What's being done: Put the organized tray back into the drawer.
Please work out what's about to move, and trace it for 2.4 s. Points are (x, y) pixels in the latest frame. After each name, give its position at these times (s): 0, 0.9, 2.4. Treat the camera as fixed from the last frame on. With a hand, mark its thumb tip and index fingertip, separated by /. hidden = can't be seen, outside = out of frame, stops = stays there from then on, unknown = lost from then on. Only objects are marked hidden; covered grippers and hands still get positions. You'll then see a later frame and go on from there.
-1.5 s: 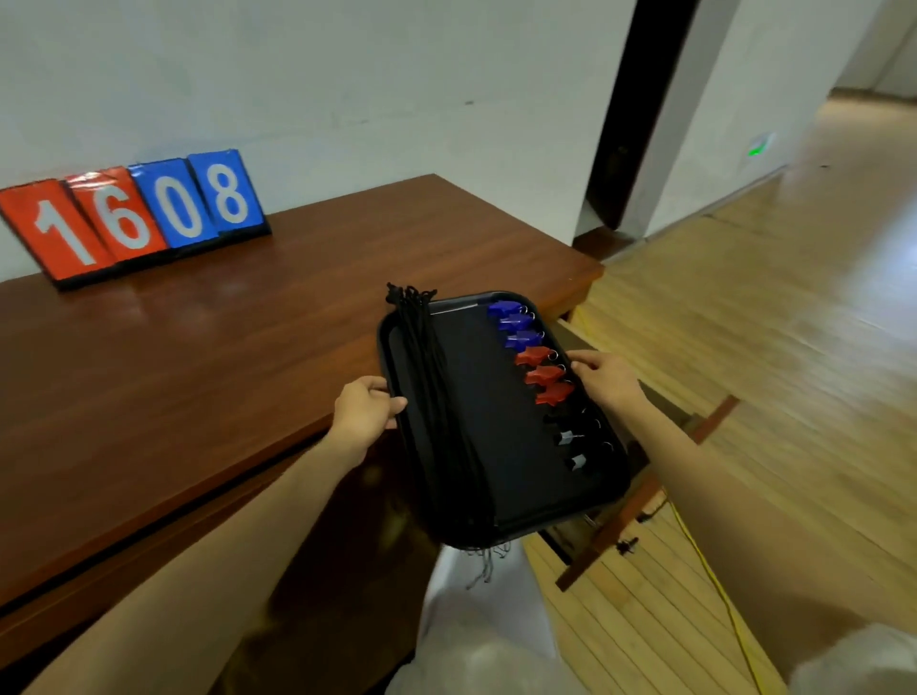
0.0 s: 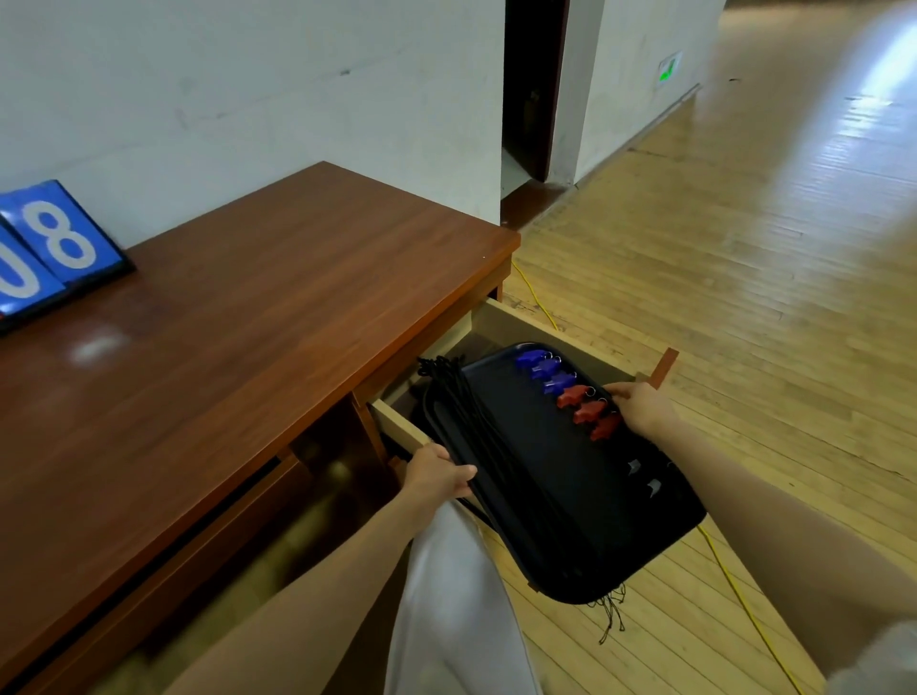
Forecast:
black tray with whistles and cords: (559, 466) (532, 435) (496, 421)
left hand: (473, 472)/(459, 459) (458, 449)/(443, 436) (479, 448)/(472, 436)
right hand: (618, 393)/(603, 390) (585, 360)/(574, 359) (535, 368)/(536, 369)

